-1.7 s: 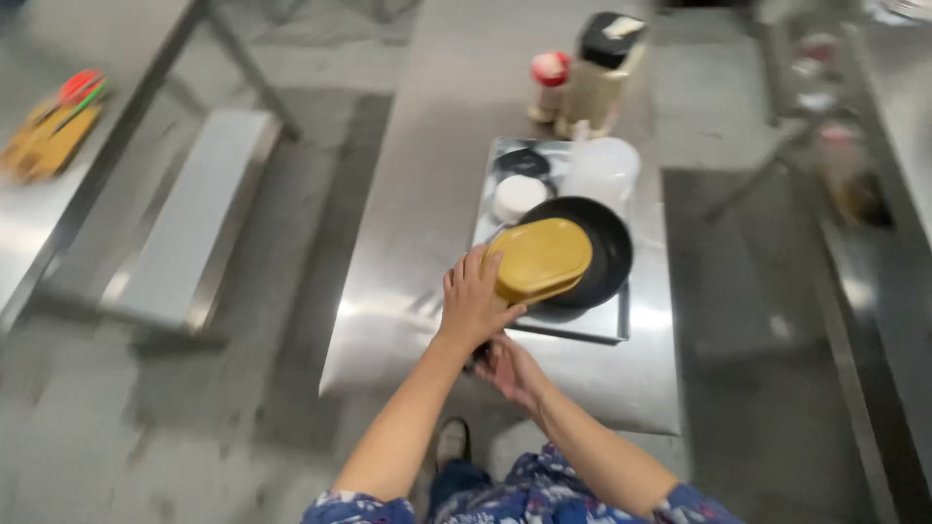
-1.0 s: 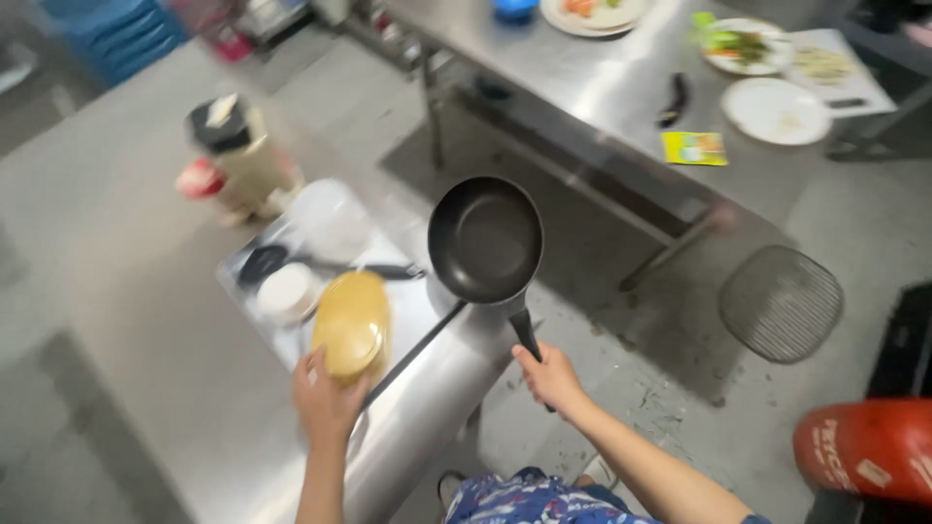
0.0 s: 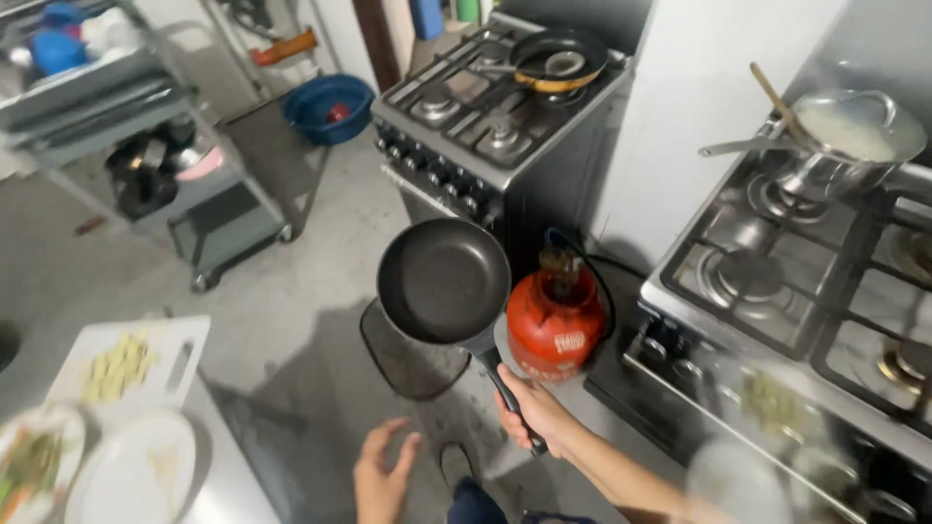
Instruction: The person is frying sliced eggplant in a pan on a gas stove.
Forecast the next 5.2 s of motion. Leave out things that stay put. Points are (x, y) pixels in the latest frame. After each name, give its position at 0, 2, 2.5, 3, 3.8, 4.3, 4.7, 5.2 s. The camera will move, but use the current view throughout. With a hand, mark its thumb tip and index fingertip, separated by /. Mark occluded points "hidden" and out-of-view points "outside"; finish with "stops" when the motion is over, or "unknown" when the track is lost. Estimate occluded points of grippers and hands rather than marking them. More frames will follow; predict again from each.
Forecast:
small black frying pan: (443, 282) hidden (449, 80) stops
red long-neck gas lighter: hidden outside outside (883, 357) (496, 129) (425, 134) stops
left hand: (417, 441)/(405, 427) (535, 190)/(548, 176) (606, 372)/(612, 371) (582, 334)/(590, 325) (419, 204)/(421, 202) (419, 202)/(422, 207) (430, 193)/(436, 201) (426, 191)/(434, 201)
right hand: (503, 370)/(506, 407) (771, 432)/(780, 425) outside unknown

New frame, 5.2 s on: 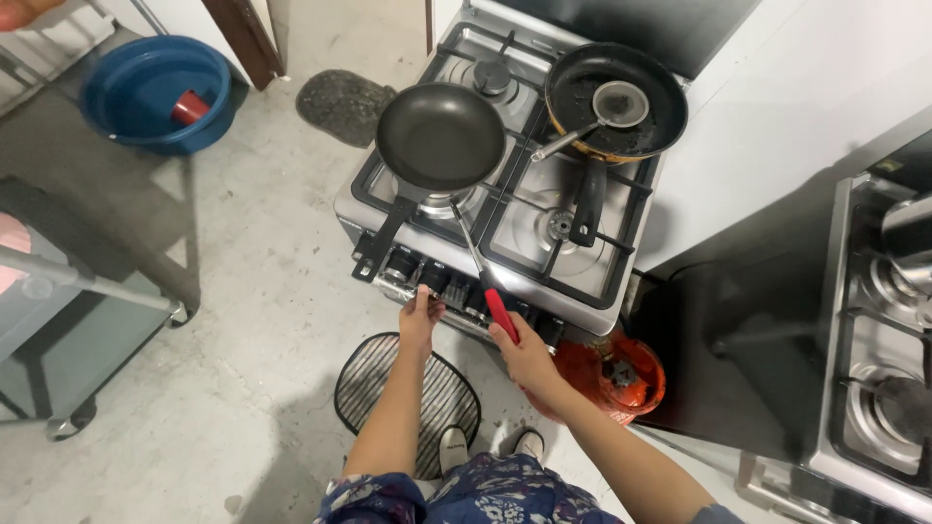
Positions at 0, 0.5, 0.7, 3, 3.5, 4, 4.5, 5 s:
red long-neck gas lighter: (499, 311) (497, 310) (497, 309) outside stops
cooking oil bottle: hidden hidden hidden hidden hidden outside outside (752, 463)
left hand: (423, 287)/(434, 295) (406, 279)/(435, 294) (404, 279)/(436, 297) unknown

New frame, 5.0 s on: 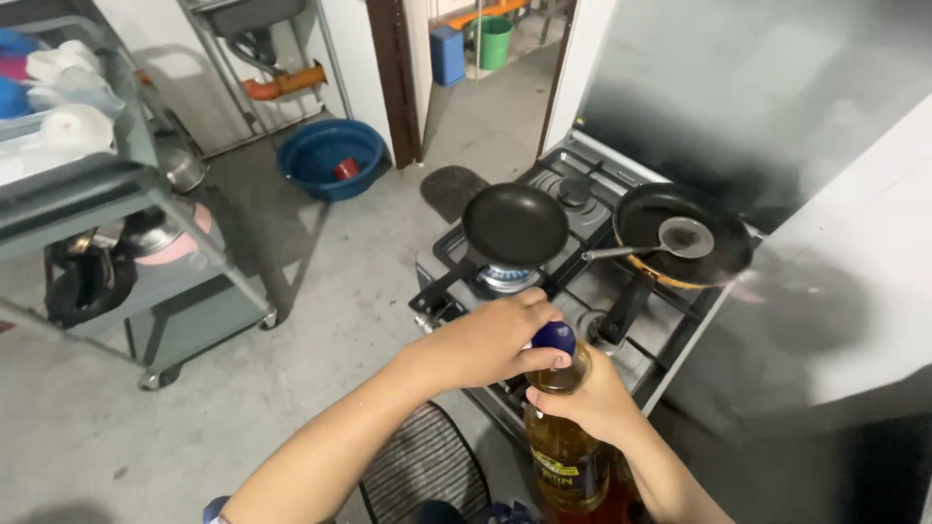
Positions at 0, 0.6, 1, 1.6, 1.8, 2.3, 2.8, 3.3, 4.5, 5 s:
cooking oil bottle: (565, 437) (529, 328) (541, 339) (542, 339) (538, 324) (515, 259) (591, 452) outside hidden hidden
blue bottle cap: (553, 341) (530, 236) (522, 163) (500, 174) (499, 176) (531, 160) (653, 361) outside hidden hidden
left hand: (565, 371)/(569, 330) (522, 247)/(556, 239) (527, 164)/(530, 166) (504, 173)/(507, 178) (503, 176)/(506, 181) (520, 172)/(544, 151) (645, 379)/(671, 367) outside outside outside
right hand: (533, 396)/(541, 366) (509, 281)/(531, 262) (522, 285)/(546, 280) (523, 283)/(546, 282) (525, 270)/(543, 269) (525, 224)/(543, 218) (591, 401)/(637, 394) outside unknown

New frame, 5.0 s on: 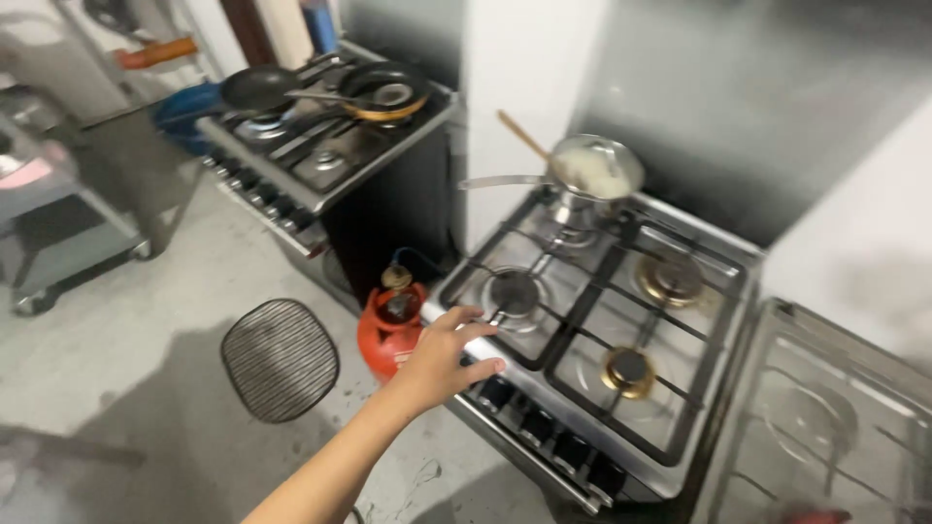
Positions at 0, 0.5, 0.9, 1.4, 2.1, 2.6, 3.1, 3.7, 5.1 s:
small black frying pan: (259, 90) (259, 90) (259, 90) (259, 90) (255, 91) (237, 71) (250, 85) (260, 93) (260, 93)
left hand: (498, 366)/(491, 330) (222, 367)/(214, 342) (88, 370)/(86, 357) (63, 410)/(49, 407) outside outside outside (6, 347)/(0, 338) outside

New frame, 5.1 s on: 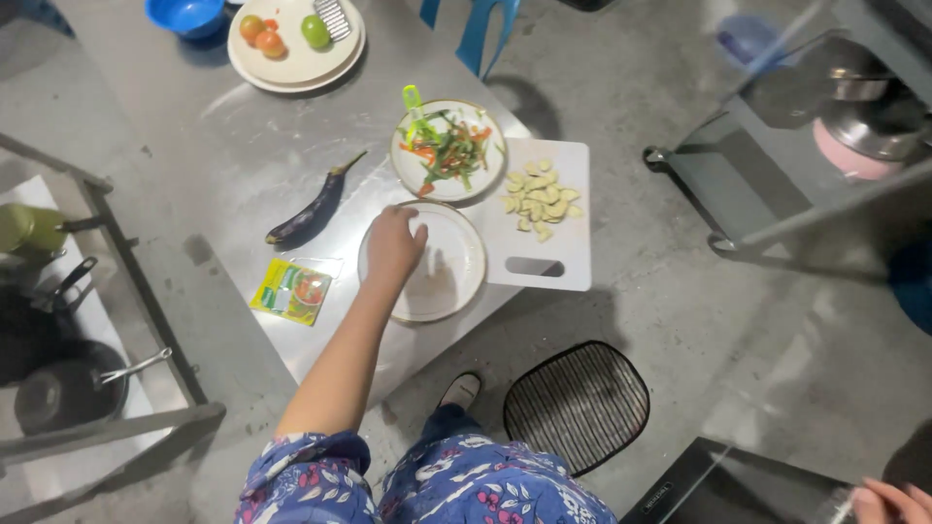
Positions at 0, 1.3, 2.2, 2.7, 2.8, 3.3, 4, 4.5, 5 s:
white cutting board with eggplant slices: (539, 213) (539, 213) (570, 276) (717, 319) (747, 331) (872, 367) outside outside outside
left hand: (422, 232)/(414, 216) (513, 310)/(513, 299) (527, 301)/(530, 294) (678, 321)/(682, 298) (718, 328)/(729, 303) (875, 361)/(880, 339) outside outside outside
right hand: (862, 477)/(873, 476) (612, 330)/(619, 318) (647, 361)/(642, 352) outside outside outside outside outside outside

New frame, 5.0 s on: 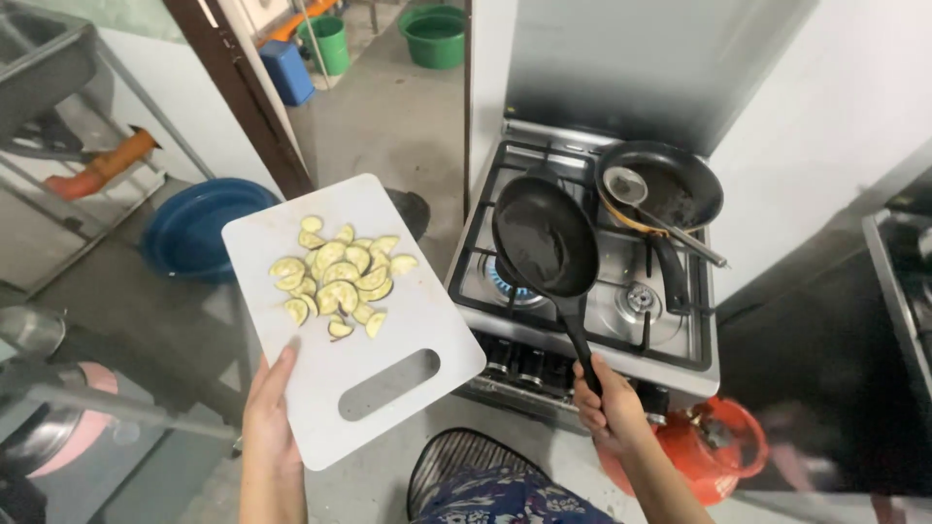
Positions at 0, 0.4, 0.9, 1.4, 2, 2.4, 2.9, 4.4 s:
small black frying pan: (545, 237) (548, 242) (558, 237) (551, 232) (538, 216) (541, 268) (541, 303) (546, 265)
white cutting board with eggplant slices: (351, 316) (358, 342) (367, 338) (368, 339) (346, 341) (342, 348) stops
left hand: (287, 355)/(297, 330) (296, 384)/(301, 355) (305, 378)/(317, 353) (304, 377)/(314, 353) (282, 375)/(288, 348) (280, 386)/(291, 365) (276, 387)/(286, 367) (268, 386)/(282, 359)
right hand: (601, 358)/(581, 376) (627, 350)/(610, 370) (623, 355)/(616, 376) (618, 352)/(604, 375) (615, 335)/(595, 358) (657, 340)/(648, 365) (666, 350)/(668, 385) (637, 376)/(631, 396)

